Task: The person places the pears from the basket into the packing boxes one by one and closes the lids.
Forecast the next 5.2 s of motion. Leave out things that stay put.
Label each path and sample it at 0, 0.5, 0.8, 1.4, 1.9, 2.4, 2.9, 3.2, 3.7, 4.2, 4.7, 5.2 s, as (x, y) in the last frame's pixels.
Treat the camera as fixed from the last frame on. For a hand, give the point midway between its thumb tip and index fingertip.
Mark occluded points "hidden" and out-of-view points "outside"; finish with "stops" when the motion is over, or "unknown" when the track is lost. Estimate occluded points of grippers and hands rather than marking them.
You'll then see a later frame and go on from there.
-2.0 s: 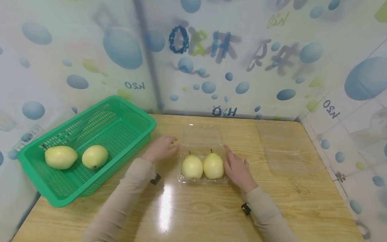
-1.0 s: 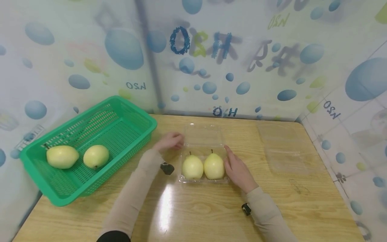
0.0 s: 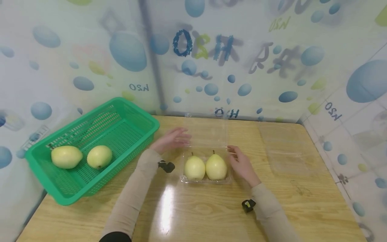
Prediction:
clear plastic box with two pears: (206, 153) (206, 152) (206, 151) (206, 152) (206, 153) (207, 158) (207, 162) (207, 164) stops
left hand: (183, 130) (182, 129) (183, 127) (182, 124) (182, 126) (180, 129) (185, 139) (184, 145) (181, 153) (181, 157) (182, 162) (182, 166)
right hand: (225, 150) (229, 135) (231, 127) (230, 125) (231, 129) (234, 133) (234, 137) (234, 140) (234, 147) (233, 154) (229, 163) (228, 164)

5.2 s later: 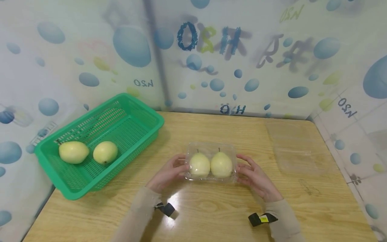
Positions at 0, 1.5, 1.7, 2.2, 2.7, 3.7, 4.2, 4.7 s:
right hand: (234, 162) (232, 174) (232, 178) (231, 180) (229, 181) (232, 179) (229, 180) (230, 182)

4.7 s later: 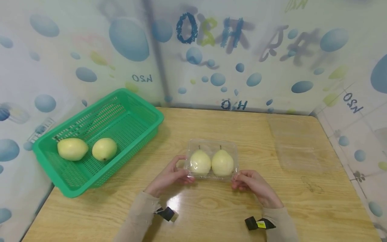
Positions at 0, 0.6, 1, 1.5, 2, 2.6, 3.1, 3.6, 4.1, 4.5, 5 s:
clear plastic box with two pears: (212, 161) (212, 161) (212, 160) (212, 160) (212, 160) (211, 156) (208, 142) (200, 129) (194, 119) (190, 116) (189, 115)
left hand: (186, 166) (187, 166) (179, 161) (187, 161) (208, 167) (209, 163) (205, 148) (197, 133) (191, 122) (185, 116) (183, 115)
right hand: (231, 179) (231, 178) (241, 171) (242, 165) (242, 167) (241, 169) (241, 171) (240, 173) (240, 173) (244, 170) (259, 165)

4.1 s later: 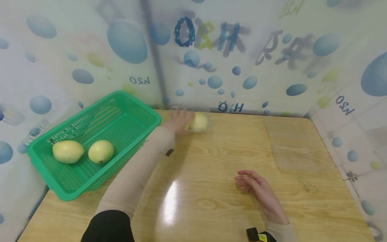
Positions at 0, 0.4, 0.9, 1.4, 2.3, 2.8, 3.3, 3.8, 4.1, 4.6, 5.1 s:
clear plastic box with two pears: (191, 121) (188, 118) (187, 117) stops
clear plastic clamshell box: (292, 145) (292, 145) (292, 145) (292, 145) (292, 145) (292, 145) (286, 144) (273, 143) (267, 143) (257, 144) (250, 148)
left hand: (188, 124) (182, 118) (181, 117) (183, 114) (179, 120) (171, 129) (170, 136) (168, 140) (167, 141) (166, 141) (162, 135)
right hand: (237, 174) (241, 172) (256, 166) (293, 156) (322, 151) (317, 151) (309, 151) (296, 152) (289, 152) (281, 151) (272, 151)

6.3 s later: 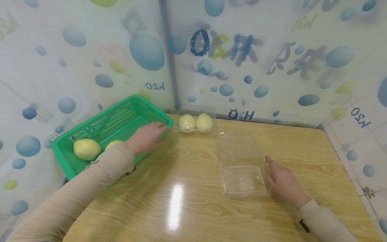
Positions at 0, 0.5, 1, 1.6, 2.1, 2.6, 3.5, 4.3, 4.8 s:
yellow-green pear: (114, 146) (114, 146) (114, 146) (114, 146) (114, 146) (118, 151) (123, 148) (127, 137) (131, 131)
left hand: (164, 135) (150, 129) (138, 126) (129, 132) (123, 142) (123, 148) (127, 150) (130, 139) (134, 134)

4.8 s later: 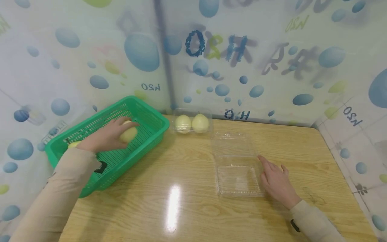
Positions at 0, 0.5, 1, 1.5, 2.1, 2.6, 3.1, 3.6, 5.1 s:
yellow-green pear: (126, 132) (139, 132) (148, 135) (162, 141) (179, 149) (195, 159) (209, 167) (220, 173) (224, 179)
left hand: (129, 136) (141, 136) (149, 139) (163, 144) (180, 155) (195, 164) (210, 168) (219, 172) (220, 189)

